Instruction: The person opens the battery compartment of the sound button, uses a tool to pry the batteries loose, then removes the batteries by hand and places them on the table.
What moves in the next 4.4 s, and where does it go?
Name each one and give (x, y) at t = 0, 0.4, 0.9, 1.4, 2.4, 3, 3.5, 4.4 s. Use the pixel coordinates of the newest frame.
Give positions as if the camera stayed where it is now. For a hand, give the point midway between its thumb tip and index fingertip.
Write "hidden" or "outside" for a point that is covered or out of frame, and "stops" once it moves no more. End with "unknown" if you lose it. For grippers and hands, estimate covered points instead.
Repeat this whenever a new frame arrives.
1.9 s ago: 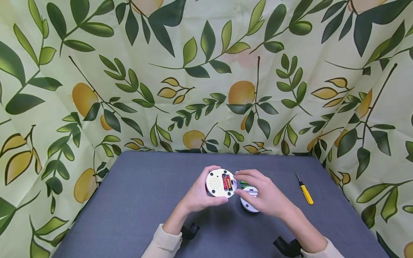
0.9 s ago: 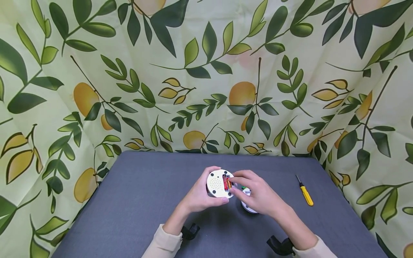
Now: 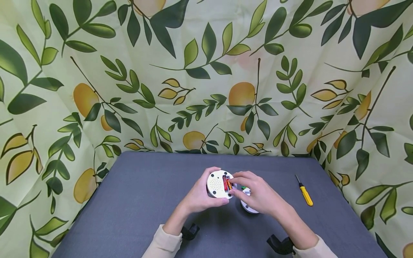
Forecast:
round sound button with cream base: (220, 185) (220, 185) (220, 185) (220, 184) (217, 181) (203, 176) (200, 175) (195, 173)
red battery: (229, 184) (229, 184) (229, 183) (229, 180) (233, 175) (228, 175) (219, 177) (212, 184)
red battery: (225, 184) (225, 184) (225, 184) (224, 184) (221, 180) (207, 174) (203, 173) (198, 171)
left hand: (226, 186) (226, 185) (226, 185) (226, 185) (221, 182) (207, 177) (204, 176) (198, 173)
right hand: (232, 190) (232, 190) (232, 189) (235, 186) (240, 179) (234, 178) (224, 177) (216, 186)

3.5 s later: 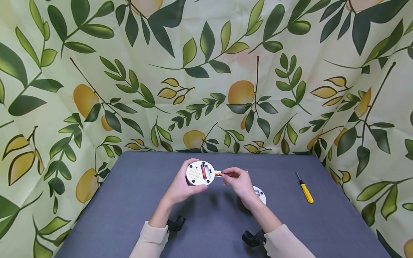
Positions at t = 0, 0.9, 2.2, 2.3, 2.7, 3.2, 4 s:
red battery: (219, 176) (212, 183) (215, 187) stops
right hand: (224, 176) (217, 185) (219, 178) (219, 175) (219, 168) (214, 168) (210, 173)

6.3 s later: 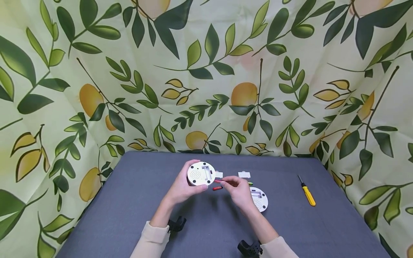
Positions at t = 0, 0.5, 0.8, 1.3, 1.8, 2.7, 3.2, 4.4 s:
round sound button with cream base: (201, 174) (201, 175) (201, 175) (201, 175) (200, 174) (207, 178) (207, 178) (193, 185)
red battery: (219, 181) (215, 189) (214, 192) (213, 192) (214, 197) (214, 197) (214, 197) hidden
left hand: (205, 175) (205, 175) (205, 176) (205, 175) (204, 175) (209, 179) (208, 177) (192, 188)
right hand: (223, 182) (220, 191) (219, 193) (218, 194) (220, 191) (214, 179) (213, 179) (201, 186)

